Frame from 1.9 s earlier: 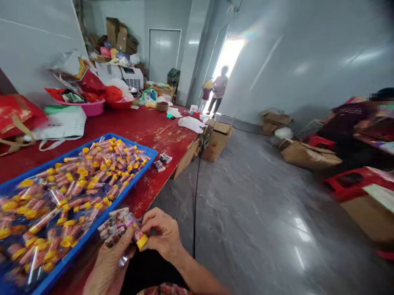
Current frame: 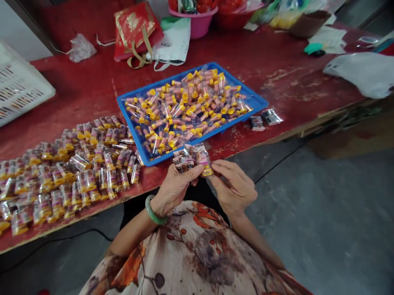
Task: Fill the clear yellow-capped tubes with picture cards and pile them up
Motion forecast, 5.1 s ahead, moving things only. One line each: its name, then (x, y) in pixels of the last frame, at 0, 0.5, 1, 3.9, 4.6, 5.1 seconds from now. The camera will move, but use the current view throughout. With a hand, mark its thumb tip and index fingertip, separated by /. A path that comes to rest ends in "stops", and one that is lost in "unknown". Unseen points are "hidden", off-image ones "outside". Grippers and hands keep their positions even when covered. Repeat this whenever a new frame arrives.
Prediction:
clear yellow-capped tube: (204, 162) (195, 160) (195, 162) hidden hidden hidden
clear yellow-capped tube: hidden hidden hidden (197, 169) (211, 155) (229, 159)
left hand: (204, 166)/(199, 168) (196, 163)/(193, 167) (197, 168)/(194, 170) unknown
right hand: (211, 172)/(211, 167) (203, 170)/(200, 165) (202, 173)/(199, 169) (175, 180)/(189, 172) (198, 165)/(208, 162) (231, 167)/(219, 160)

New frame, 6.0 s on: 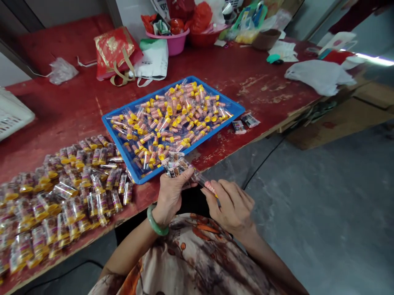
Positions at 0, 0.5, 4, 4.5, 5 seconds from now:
clear yellow-capped tube: hidden hidden (189, 194) (206, 207) (222, 201)
left hand: (194, 168)/(190, 168) (197, 178)/(193, 176) unknown
right hand: (206, 190)/(209, 183) (197, 193)/(200, 179) (184, 168)/(182, 175) (194, 200)/(192, 192) (219, 184)/(211, 183)

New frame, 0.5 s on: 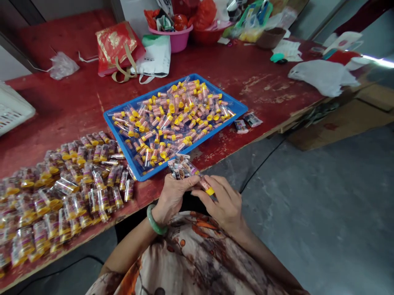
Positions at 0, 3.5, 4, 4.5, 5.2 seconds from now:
bunch of picture cards: (182, 168) hidden hidden hidden (197, 169)
clear yellow-capped tube: hidden (192, 191) (209, 205) (225, 199) (240, 192)
right hand: (199, 190)/(204, 177) (187, 166)/(185, 173) (197, 198)/(195, 190) (223, 182)/(214, 181) (241, 196)/(246, 189)

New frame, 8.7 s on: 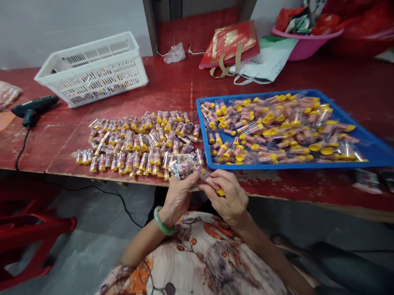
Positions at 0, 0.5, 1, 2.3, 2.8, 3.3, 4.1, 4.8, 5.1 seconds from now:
bunch of picture cards: (183, 167) (186, 172) (189, 175) (188, 179) (95, 172) (86, 166) (141, 166) (165, 169) (166, 170)
clear yellow-capped tube: (213, 184) (204, 178) (204, 176) (201, 176) (104, 171) hidden hidden hidden hidden
clear yellow-capped tube: hidden hidden hidden hidden hidden hidden hidden (195, 171) (197, 183)
left hand: (200, 171)/(197, 167) (203, 176)/(198, 166) (208, 181)/(205, 180) (205, 185)/(205, 182) (112, 172)/(114, 179) (95, 173)/(83, 178) (145, 163)/(152, 165) (174, 166)/(176, 168) (180, 172)/(176, 165)
right hand: (202, 184)/(208, 181) (213, 188)/(213, 182) (212, 186)/(210, 182) (210, 190)/(205, 187) unknown

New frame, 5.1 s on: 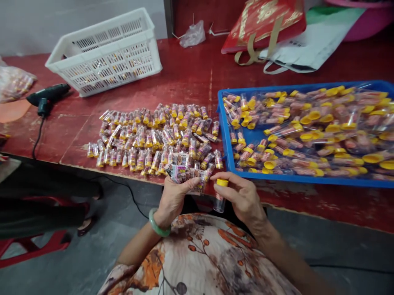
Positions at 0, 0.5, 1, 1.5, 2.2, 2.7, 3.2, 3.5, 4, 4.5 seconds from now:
bunch of picture cards: (183, 175) (188, 174) (190, 170) (191, 168) (198, 179) (193, 181) (195, 183) (198, 185) (201, 189) (197, 186)
clear yellow-capped tube: (220, 194) (214, 188) (220, 189) (252, 204) (238, 208) (225, 200) (222, 194) (220, 192) (219, 189) (216, 190)
left hand: (201, 180)/(195, 169) (206, 181)/(201, 174) (204, 175)/(202, 175) (213, 174)/(204, 176) (216, 183)/(207, 187) (217, 189)/(206, 194) (221, 192)/(211, 195) (223, 198)/(214, 197) (226, 203)/(215, 202) (222, 198)/(212, 205)
right hand: (215, 186)/(212, 180) (206, 180)/(206, 182) (213, 176)/(211, 173) (260, 205)/(257, 200) (236, 215)/(248, 214) (221, 208)/(226, 208) (224, 206)/(228, 202) (235, 204)/(232, 196) (230, 204)/(229, 200) (230, 203)/(228, 200)

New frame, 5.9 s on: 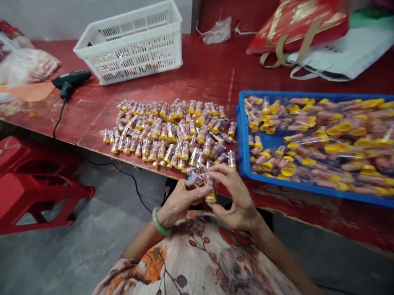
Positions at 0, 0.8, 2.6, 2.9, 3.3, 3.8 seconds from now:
bunch of picture cards: (195, 179) (197, 177) (123, 135) (126, 141) (120, 154) (174, 161)
left hand: (209, 188)/(207, 188) (212, 188)/(209, 189) (140, 141)/(130, 146) (137, 144)/(128, 148) (129, 147)/(138, 151) (190, 167)/(186, 160)
right hand: (215, 196)/(208, 172) (217, 199)/(217, 173) unknown

